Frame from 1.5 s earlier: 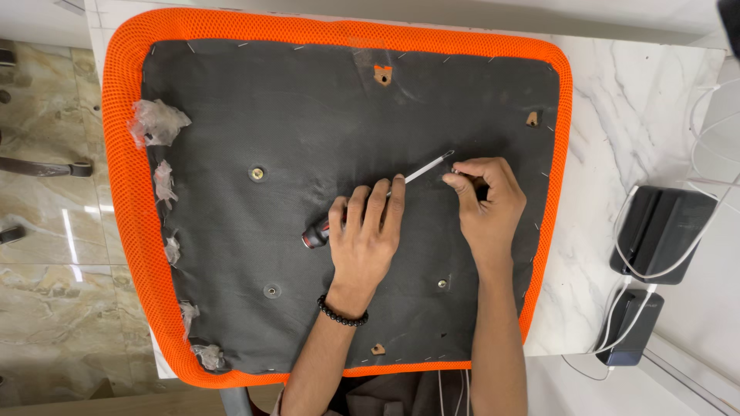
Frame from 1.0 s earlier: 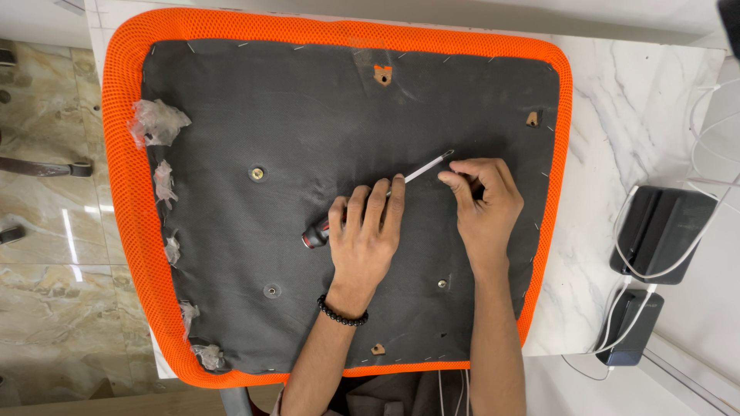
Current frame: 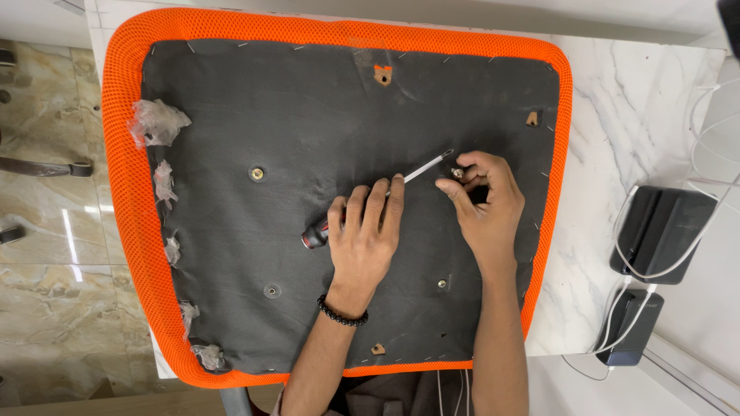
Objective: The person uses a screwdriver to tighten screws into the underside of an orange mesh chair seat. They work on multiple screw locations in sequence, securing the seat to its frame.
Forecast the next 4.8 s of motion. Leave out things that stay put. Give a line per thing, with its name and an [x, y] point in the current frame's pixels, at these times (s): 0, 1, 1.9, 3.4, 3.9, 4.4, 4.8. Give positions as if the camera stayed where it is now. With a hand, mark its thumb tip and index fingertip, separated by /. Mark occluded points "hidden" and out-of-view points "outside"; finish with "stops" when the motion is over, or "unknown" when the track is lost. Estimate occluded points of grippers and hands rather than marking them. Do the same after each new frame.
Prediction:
red and black screwdriver: [372, 200] [373, 223] [560, 195] [530, 191] [571, 189] [493, 145] [473, 148]
left hand: [390, 197]/[396, 177] [412, 221]/[417, 205] [450, 199]/[454, 173] [450, 178]/[463, 167] [457, 178]/[466, 163] [468, 198]/[439, 138] [463, 185]/[443, 151]
right hand: [438, 180]/[460, 164] [423, 185]/[423, 176] [488, 175]/[480, 176] [467, 172]/[476, 171] [478, 170]/[478, 173] [510, 169]/[501, 164] [503, 168]/[497, 161]

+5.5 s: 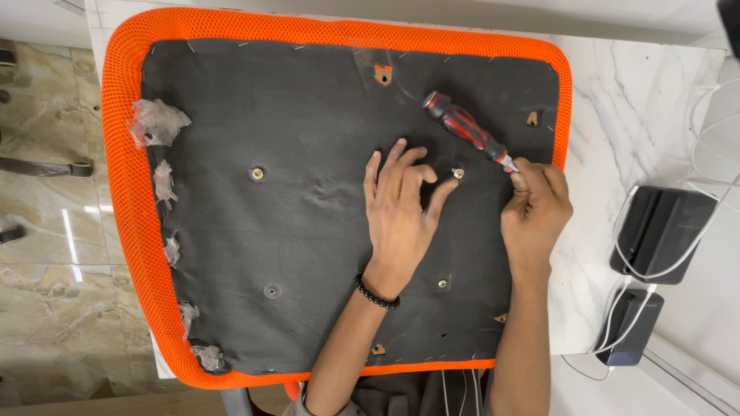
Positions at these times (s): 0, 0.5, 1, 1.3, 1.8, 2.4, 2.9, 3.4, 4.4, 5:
red and black screwdriver: [486, 143] [489, 143] [472, 166] [538, 150] [568, 189] [559, 202] [528, 208] [538, 205] [528, 204] [527, 199]
left hand: [454, 180]/[431, 174] [406, 180]/[388, 152] [407, 181]/[390, 151] [416, 167]/[415, 164] [448, 186]/[454, 169] [445, 190]/[456, 169] [462, 187]/[462, 170] [456, 180]/[468, 170] [445, 188]/[469, 171] [444, 189]/[474, 171]
right hand: [520, 175]/[514, 161] [529, 181]/[517, 160] [524, 185]/[505, 168] [542, 172]/[530, 165] [494, 172]/[493, 174] [486, 178]/[489, 179] [466, 185]/[482, 181] [467, 182]/[481, 181] [470, 180]/[468, 176] [470, 181]/[472, 177]

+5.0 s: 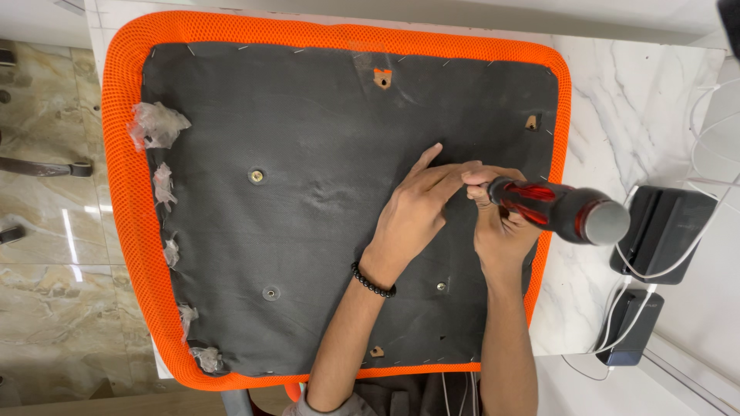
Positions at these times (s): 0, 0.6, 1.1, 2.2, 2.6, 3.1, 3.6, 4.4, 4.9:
red and black screwdriver: [527, 200] [538, 205] [558, 202] [558, 197] [543, 212] [557, 210] [536, 218] [542, 202] [510, 208]

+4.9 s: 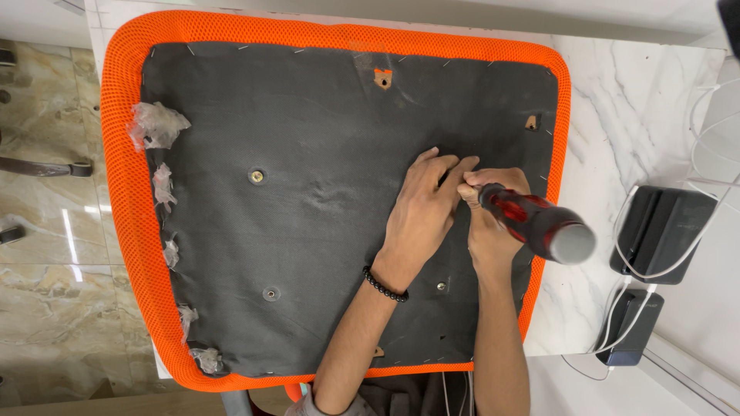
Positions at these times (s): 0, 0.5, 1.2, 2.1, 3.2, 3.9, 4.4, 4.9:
red and black screwdriver: [510, 208] [536, 209] [559, 204] [509, 215] [540, 206] [511, 205] [565, 201] [554, 211]
right hand: [458, 184]/[472, 181] [471, 184]/[478, 181] [484, 184]/[479, 180] [458, 188]/[472, 183] [473, 184]/[474, 178] [469, 182]/[468, 184] [485, 183]/[474, 170] [474, 183]/[474, 180]

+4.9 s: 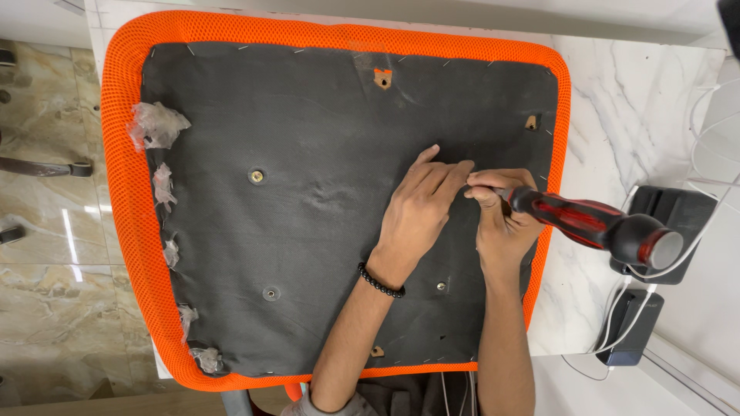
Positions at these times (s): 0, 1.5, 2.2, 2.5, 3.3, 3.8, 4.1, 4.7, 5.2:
red and black screwdriver: [555, 211] [556, 206] [514, 209] [499, 210] [549, 279] [521, 243] [530, 269] [540, 297] [518, 317]
orange mesh chair seat with black underside: [340, 202] [340, 202] [340, 202] [340, 202] [340, 202] [344, 204] [372, 173] stops
left hand: [450, 181]/[470, 159] [456, 176]/[464, 161] [439, 190]/[468, 171] [442, 187]/[468, 166] [439, 288]/[446, 259] [422, 307]/[420, 275] [437, 270]/[442, 243] [437, 274]/[451, 257] [462, 275]/[469, 273]
right hand: [474, 183]/[475, 180] [478, 181]/[476, 177] [468, 183]/[463, 184] [472, 186]/[465, 186] [483, 279]/[481, 272] [481, 256]/[478, 255] [484, 261]/[485, 267] [485, 271]/[483, 276] [467, 288]/[481, 281]

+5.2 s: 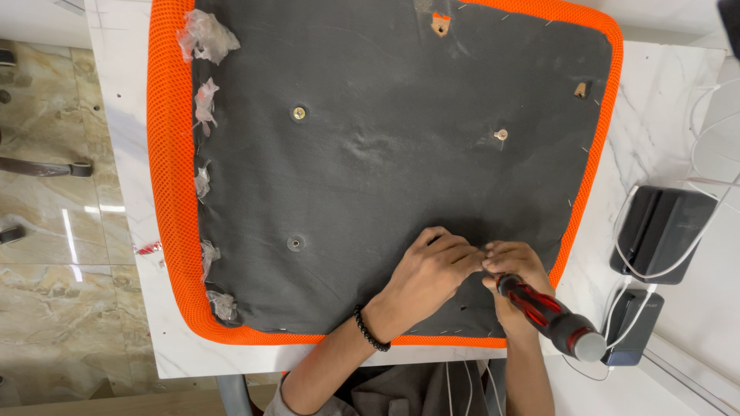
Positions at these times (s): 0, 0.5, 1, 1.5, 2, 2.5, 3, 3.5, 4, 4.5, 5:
red and black screwdriver: [530, 303] [550, 314] [544, 307] [544, 311] [542, 300] [534, 311] [540, 300] [540, 306] [543, 306] stops
right hand: [477, 275]/[492, 267] [520, 301]/[514, 282] [523, 309]/[520, 276] [512, 309]/[530, 284] [515, 292]/[521, 269] [506, 308]/[524, 279] [502, 309]/[528, 270] [509, 288]/[515, 270] [510, 296]/[516, 271] [513, 292]/[517, 272] [514, 303]/[521, 276]

